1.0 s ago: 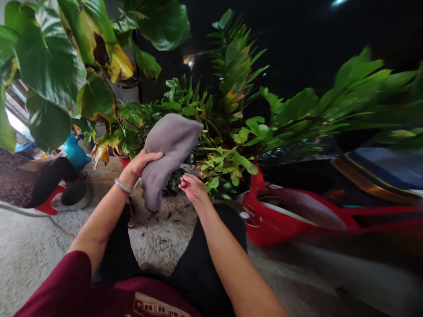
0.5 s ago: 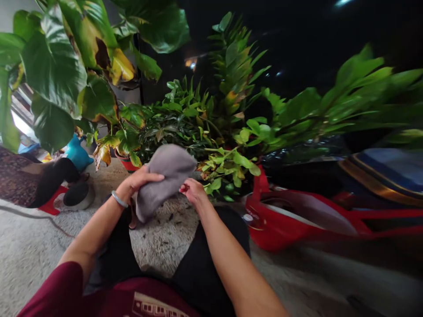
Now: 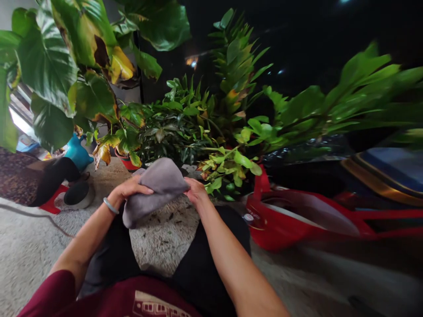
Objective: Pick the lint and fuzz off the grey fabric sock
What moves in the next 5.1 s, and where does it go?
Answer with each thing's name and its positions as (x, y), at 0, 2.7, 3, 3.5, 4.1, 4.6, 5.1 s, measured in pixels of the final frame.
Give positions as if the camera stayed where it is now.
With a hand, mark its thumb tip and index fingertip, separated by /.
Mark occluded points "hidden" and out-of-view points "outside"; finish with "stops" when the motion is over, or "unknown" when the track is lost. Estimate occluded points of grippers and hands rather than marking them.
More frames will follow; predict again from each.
grey fabric sock: (157, 187) (150, 156) (157, 204) (171, 170) (156, 180) (136, 164) (130, 160)
left hand: (153, 189)/(155, 182) (147, 160)/(147, 157) (156, 201)/(159, 195) (176, 170)/(174, 166) (159, 177)/(158, 172) (136, 158)/(136, 157) (127, 163)/(127, 158)

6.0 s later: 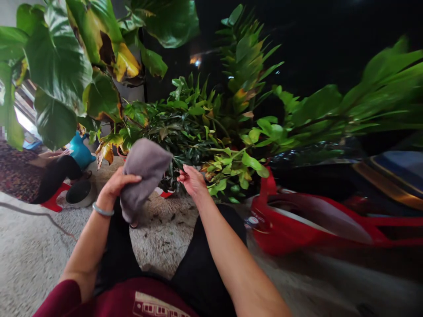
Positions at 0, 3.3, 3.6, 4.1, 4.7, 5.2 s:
grey fabric sock: (143, 174) (141, 186) (142, 177) (148, 202) (155, 202) (170, 187)
left hand: (140, 179)/(142, 169) (144, 178)/(143, 177) (137, 178)/(139, 170) (150, 193)/(150, 188) (156, 194)/(157, 188) (175, 188)/(174, 184)
right hand: (180, 165)/(184, 168) (182, 176)/(184, 180) (181, 176)/(184, 180) (182, 176)/(185, 180) (183, 177)/(186, 180) (182, 178)/(188, 182)

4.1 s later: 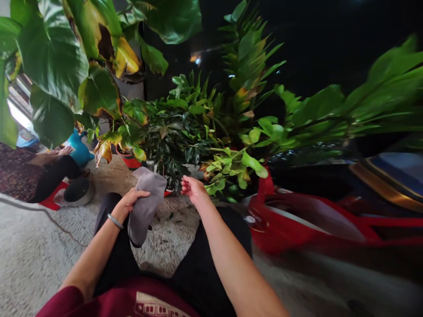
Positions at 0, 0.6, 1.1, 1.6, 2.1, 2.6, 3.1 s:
grey fabric sock: (147, 202) (153, 202) (168, 186) (154, 160) (167, 164) (160, 183) (153, 217)
left hand: (148, 192)/(148, 188) (154, 194)/(156, 187) (173, 188)/(172, 183) (153, 159)/(152, 157) (163, 168)/(166, 158) (157, 182)/(159, 174) (156, 200)/(157, 201)

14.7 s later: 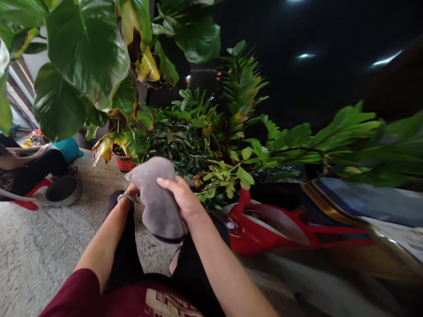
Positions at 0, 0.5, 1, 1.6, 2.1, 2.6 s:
grey fabric sock: (159, 197) (164, 209) (170, 215) (177, 221) (170, 223) hidden
right hand: (156, 180)/(156, 180) (163, 195)/(164, 195) unknown

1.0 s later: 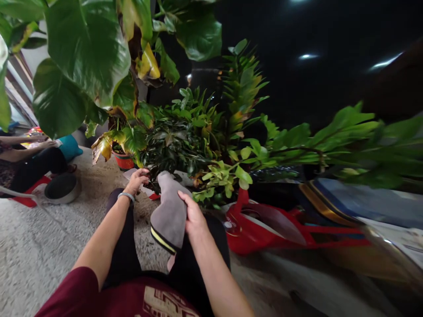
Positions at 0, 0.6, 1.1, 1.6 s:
grey fabric sock: (168, 212) (175, 219) (168, 220) hidden
left hand: (149, 179)/(148, 173) (154, 182)/(157, 173) stops

